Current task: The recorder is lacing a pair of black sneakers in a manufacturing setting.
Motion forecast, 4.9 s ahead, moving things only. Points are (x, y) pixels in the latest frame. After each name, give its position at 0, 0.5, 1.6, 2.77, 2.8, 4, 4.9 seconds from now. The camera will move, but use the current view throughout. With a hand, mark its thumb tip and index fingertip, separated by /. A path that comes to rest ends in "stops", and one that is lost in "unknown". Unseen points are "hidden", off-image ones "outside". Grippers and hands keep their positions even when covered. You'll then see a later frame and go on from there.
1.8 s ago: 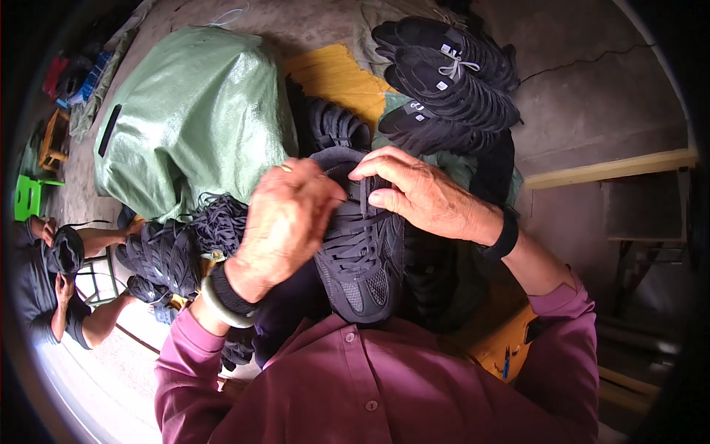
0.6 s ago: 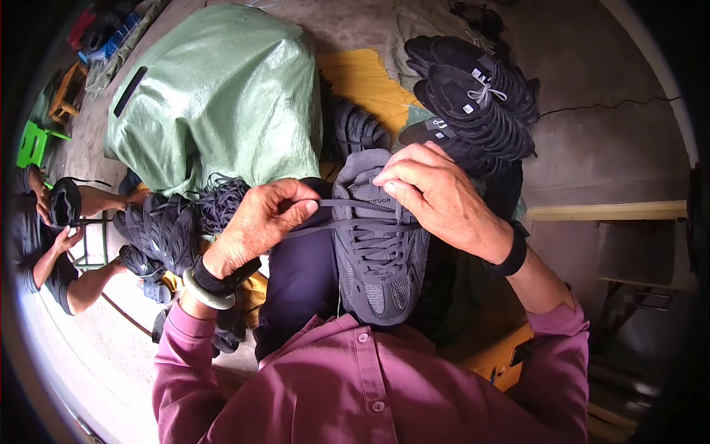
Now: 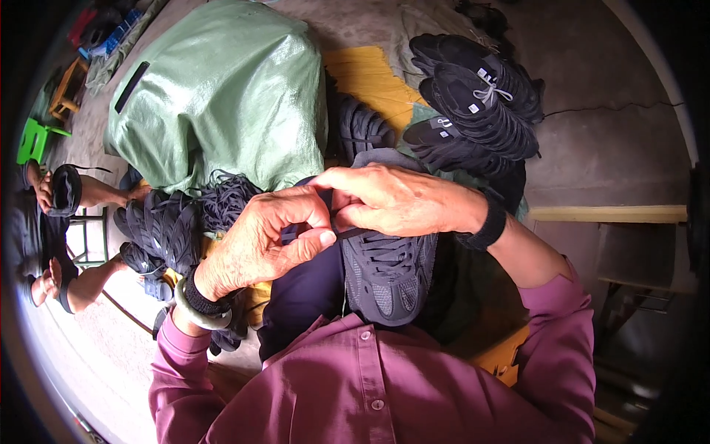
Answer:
black sneaker upper: (387, 249) (372, 245) (362, 246) (368, 246) stops
dark flat shoelace: (372, 240) (364, 227) (367, 230) (373, 223) (373, 224) (332, 223) (343, 222)
left hand: (329, 240)/(315, 238) (322, 234)/(310, 232) (337, 221)/(335, 219) (314, 187)/(322, 176) (314, 190)/(321, 179) (263, 219)/(260, 220) (257, 261)/(262, 242)
right hand: (346, 216)/(319, 199) (387, 194)/(392, 190) (372, 210)/(374, 208) (433, 160)/(432, 157) (435, 160)/(433, 157) (307, 202)/(297, 195) (392, 203)/(394, 198)

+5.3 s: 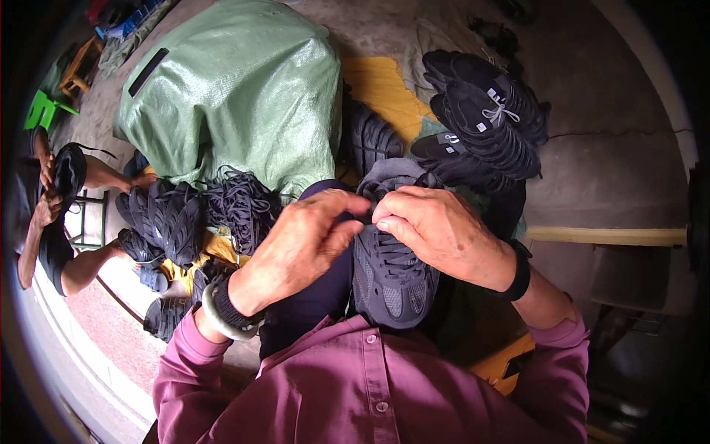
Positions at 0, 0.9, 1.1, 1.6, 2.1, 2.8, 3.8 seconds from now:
black sneaker upper: (393, 253) (384, 251) (384, 252) (386, 254) (391, 245) (406, 242) (418, 245)
dark flat shoelace: (388, 244) (381, 242) (381, 243) (386, 249) (390, 241) (406, 227) (405, 242)
left hand: (354, 232)/(360, 214) (360, 231)/(357, 226) (359, 231)/(357, 228) (365, 234)/(361, 232) (359, 228)/(351, 222) (348, 212)/(339, 210) (414, 214)/(419, 203)
right hand: (385, 221)/(392, 220) (391, 231)/(393, 222) (391, 227)/(393, 221) (388, 223)/(390, 219) (416, 222)/(413, 221) (514, 178)/(506, 168) (438, 214)/(445, 213)

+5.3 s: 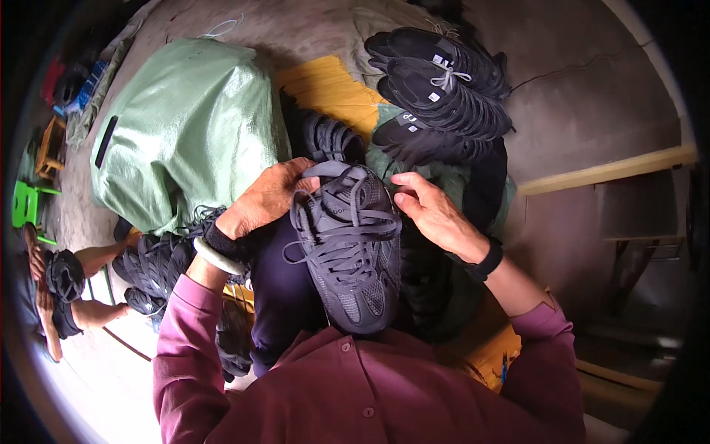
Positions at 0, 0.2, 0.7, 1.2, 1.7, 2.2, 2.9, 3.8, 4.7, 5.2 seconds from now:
black sneaker upper: (351, 246) (343, 245) (277, 224) (220, 204) (200, 179) (330, 236) hidden hidden hidden hidden
black sneaker upper: hidden hidden (353, 258) (361, 251) (517, 232) (482, 375) (363, 285) (354, 260) (348, 267) (343, 272)
dark flat shoelace: (348, 231) (339, 230) (260, 199) (189, 169) (164, 149) (329, 220) hidden hidden hidden hidden
left hand: (317, 189)/(316, 176) (304, 182)/(308, 181) unknown
right hand: (397, 196)/(394, 180) (394, 189)/(383, 195) (371, 184)/(362, 193) (387, 189)/(377, 186) (557, 208)/(555, 177) (528, 323)/(508, 265) (371, 200)/(366, 168) (355, 187)/(341, 177) (345, 186)/(335, 178) (344, 185)/(332, 179)

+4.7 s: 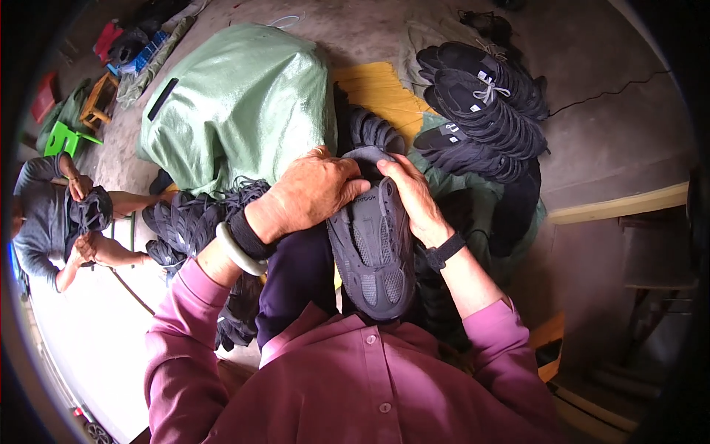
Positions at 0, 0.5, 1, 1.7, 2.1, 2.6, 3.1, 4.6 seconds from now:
dark flat shoelace: hidden hidden hidden hidden (231, 244) (406, 295) (383, 252) (347, 301)
left hand: (366, 186)/(347, 180) (354, 175)/(353, 180) (262, 216)/(258, 213) (250, 223)/(250, 228) (295, 242)/(310, 247) (350, 352)/(362, 345) (220, 303)/(222, 301) (329, 191)/(323, 171)
right hand: (383, 161)/(374, 156) (381, 160)/(372, 157) (418, 156)/(402, 158) (442, 197)/(436, 189) (377, 254)/(352, 254) (518, 121)/(499, 147) (638, 135)/(634, 124) (396, 248)/(399, 248)

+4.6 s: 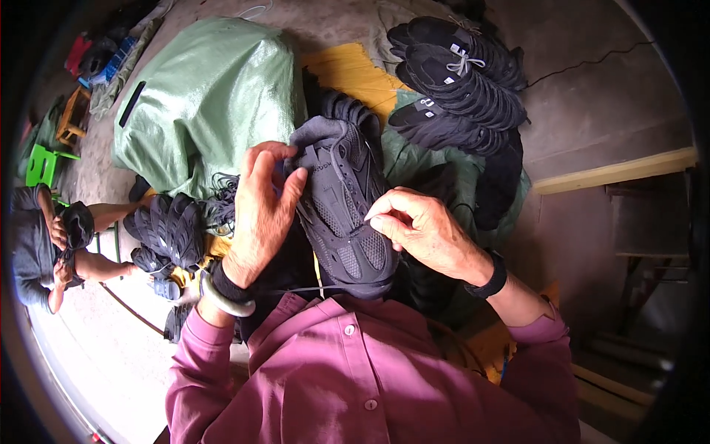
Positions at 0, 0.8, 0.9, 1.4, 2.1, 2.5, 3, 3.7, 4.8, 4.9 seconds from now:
black sneaker upper: (344, 206) (343, 207) (343, 207) (339, 206) (327, 203) (328, 202) (329, 197) (329, 199) (331, 206) (331, 206)
dark flat shoelace: (327, 287) (325, 285) (324, 285) (323, 279) (338, 239) (341, 235) (344, 231) (348, 228) (355, 228) (349, 228)
left hand: (299, 174)/(290, 153) (320, 162)/(313, 160) (321, 161)/(314, 157) (325, 162)/(317, 157) (327, 244)/(312, 228) (335, 239)/(322, 226) (338, 239)/(321, 228) (338, 238)/(329, 222) (105, 305)/(103, 312) (95, 325)/(96, 332)
right hand: (373, 227)/(376, 227) (370, 222)/(375, 220) (371, 223)/(377, 221) (361, 225)/(363, 224) (355, 228)/(361, 226) (360, 226)/(365, 227) (360, 224)/(369, 222) (362, 222)/(361, 220) (519, 167)/(505, 172) (601, 149)/(586, 135)

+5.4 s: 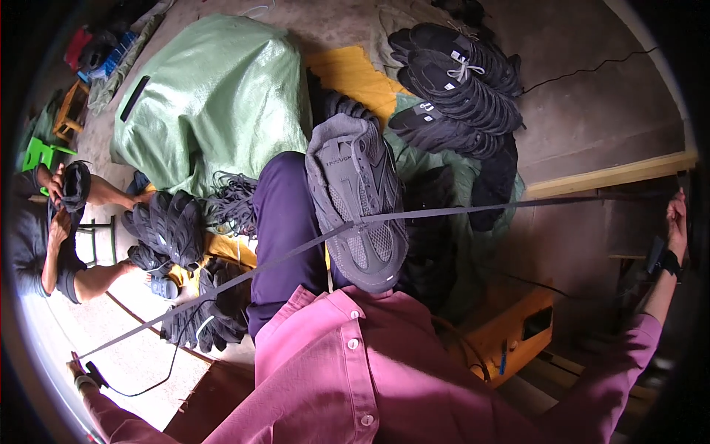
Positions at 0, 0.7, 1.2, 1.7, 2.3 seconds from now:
dark flat shoelace: (357, 222) (373, 237) (352, 211) (354, 236) (360, 217)
left hand: (58, 303)/(62, 301) (190, 254)/(175, 243) (313, 247)/(320, 234) (323, 232)/(332, 219) (334, 208)/(334, 180)
right hand: (686, 225)/(683, 211) (633, 127)/(625, 95) (367, 226)/(357, 223) (366, 233)/(332, 249) (380, 212)/(356, 229)

